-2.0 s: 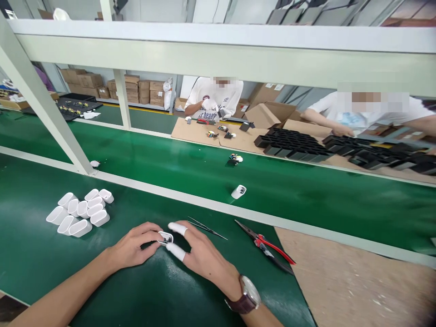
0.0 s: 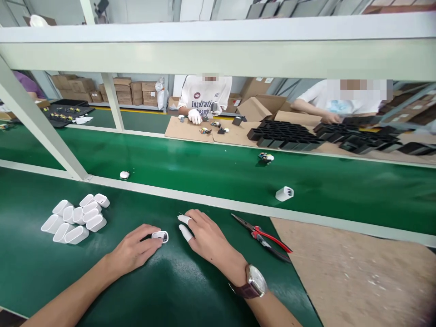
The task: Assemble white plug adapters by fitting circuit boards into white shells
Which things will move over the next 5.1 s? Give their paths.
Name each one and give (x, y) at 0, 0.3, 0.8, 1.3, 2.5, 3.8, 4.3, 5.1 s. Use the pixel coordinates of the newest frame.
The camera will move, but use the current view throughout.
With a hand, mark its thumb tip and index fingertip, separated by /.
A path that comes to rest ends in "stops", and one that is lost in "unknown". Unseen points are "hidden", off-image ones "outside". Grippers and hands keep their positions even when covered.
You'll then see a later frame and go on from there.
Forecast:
white adapter shell: (160, 237) (161, 229) (164, 185) (216, 199) stops
white adapter shell: (102, 200) (102, 200) (102, 200) (102, 200) (151, 226) (153, 231) (158, 236) (160, 242)
circuit board with white cap: (125, 174) (125, 174) (125, 174) (154, 178) (163, 234) (160, 231) (160, 236) (156, 244)
metal tweezers: (181, 215) (198, 225) stops
left hand: (156, 245)/(165, 244) (150, 220)/(152, 219) (142, 182)/(140, 177) (153, 181)/(156, 170) (154, 237)/(153, 216) (155, 238)/(157, 214) (159, 245)/(161, 221) (155, 251)/(161, 223)
right hand: (185, 224)/(179, 222) (178, 232)/(168, 232) (179, 234)/(169, 235) (180, 231)/(169, 228) (171, 234)/(165, 224) (173, 241)/(167, 240) (173, 244)/(166, 243) (166, 247)/(156, 241)

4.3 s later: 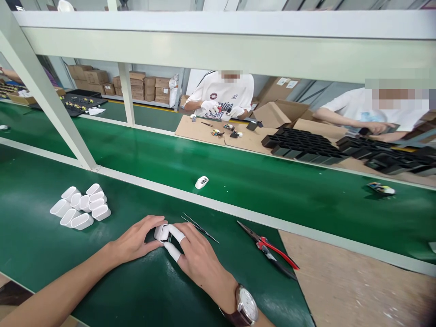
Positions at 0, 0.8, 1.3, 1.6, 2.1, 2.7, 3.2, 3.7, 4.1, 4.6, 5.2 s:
metal tweezers: (200, 228) (200, 228) (200, 228) (200, 228) (194, 224) (175, 249) (174, 248) (177, 244) (176, 245) (202, 228) (213, 237)
left hand: (160, 242)/(165, 219) (156, 247)/(164, 221) (156, 245)/(165, 221) (156, 244)/(165, 221) (164, 246)/(171, 238) (164, 249)/(167, 224) (164, 251)/(167, 224) (164, 252)/(168, 222) (163, 251)/(168, 222) (160, 245)/(166, 234) (161, 242)/(167, 245)
right hand: (175, 243)/(168, 241) (167, 245)/(158, 238) (168, 243)/(163, 237) (170, 243)/(164, 242) (207, 232)/(200, 233) (195, 262)/(183, 264) (191, 258)/(182, 263) (191, 252)/(178, 251) (191, 253)/(176, 250) (215, 235)/(205, 227) (180, 233)/(167, 220)

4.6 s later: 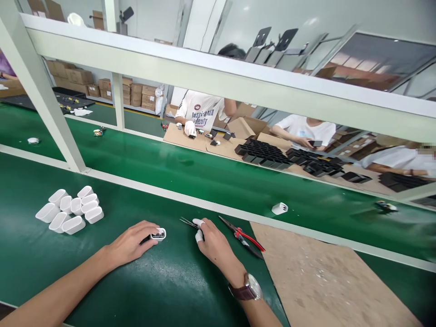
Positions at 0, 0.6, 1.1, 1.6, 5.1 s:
white adapter shell: (158, 234) (162, 233) (165, 231) (166, 231) (208, 187)
metal tweezers: (192, 224) (202, 231) stops
left hand: (156, 242)/(162, 231) (157, 239)/(163, 241) (159, 234)/(162, 237) (164, 242)/(163, 226) unknown
right hand: (203, 230)/(194, 224) (173, 230)/(162, 218) (166, 242)/(158, 223) (162, 246)/(164, 225) (164, 239)/(159, 230)

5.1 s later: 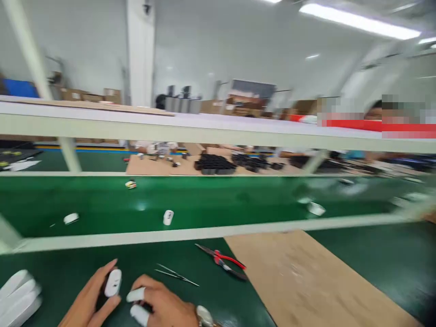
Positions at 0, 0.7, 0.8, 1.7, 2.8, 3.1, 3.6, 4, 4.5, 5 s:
white adapter shell: hidden (101, 295) (100, 297) (90, 292) (95, 299) (104, 295) (107, 293) (109, 292) (110, 293) (103, 276)
circuit board with white cap: (71, 218) (73, 223) (74, 223) (98, 292) (90, 301) (97, 298) (104, 296) (109, 292) (110, 293) hidden
right hand: (131, 315)/(124, 302) (82, 228)/(87, 218) (83, 223)/(85, 219) (126, 279)/(116, 270) (119, 298)/(108, 286) (112, 309)/(108, 296) (118, 301)/(108, 294) (120, 303)/(112, 293) (132, 276)/(120, 273) (133, 281)/(121, 278)

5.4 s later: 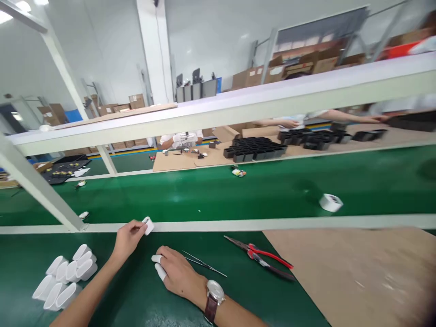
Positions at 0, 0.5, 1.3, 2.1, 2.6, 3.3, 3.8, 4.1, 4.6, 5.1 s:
white adapter shell: (147, 225) (177, 213) stops
white adapter shell: hidden hidden (126, 261) (135, 270) (135, 273) (138, 274) (139, 275) (142, 275) (145, 276) (146, 279)
circuit board with white cap: (83, 215) (83, 215) (83, 215) (146, 234) (141, 264) (78, 259) (83, 261) (83, 261) (88, 273) (89, 269)
left hand: (148, 224)/(147, 227) (138, 213)/(137, 207) (127, 262)/(125, 266) (149, 234)/(147, 221) (139, 288)/(142, 257) (147, 283)/(146, 259) (148, 284)/(147, 259) (151, 288)/(150, 264) (149, 290)/(153, 277) (149, 289)/(153, 277)
right hand: (161, 266)/(155, 264) (163, 263)/(152, 264) (159, 265)/(153, 267) (162, 259)/(158, 240) (164, 266)/(160, 261) (153, 275)/(142, 264) (154, 276)/(144, 272) (150, 280)/(145, 274) (149, 281)/(140, 273) (151, 283)/(141, 281)

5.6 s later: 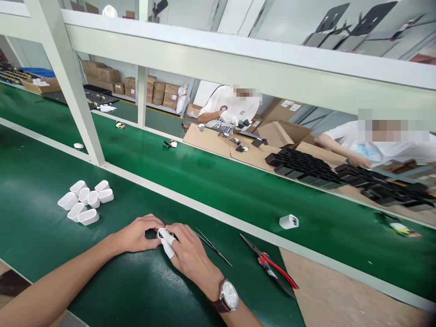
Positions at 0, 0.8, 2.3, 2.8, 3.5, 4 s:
white adapter shell: (164, 234) (168, 237) (168, 241) (168, 241) (172, 238) (173, 238)
circuit board with white cap: (162, 234) (169, 238) (168, 242) (169, 242) (173, 239) (174, 239)
metal tweezers: (213, 246) (199, 236) (177, 246) (177, 245) (201, 230) (223, 247)
left hand: (161, 242)/(168, 235) (164, 242)/(168, 238) (165, 253)/(174, 226) (163, 251)/(175, 226) (165, 242)/(170, 231) (167, 243)/(173, 245)
right hand: (168, 242)/(159, 235) (201, 238)/(194, 232) (192, 256)/(187, 264) (194, 257)/(187, 262) (204, 234)/(200, 234) (190, 237)/(178, 235)

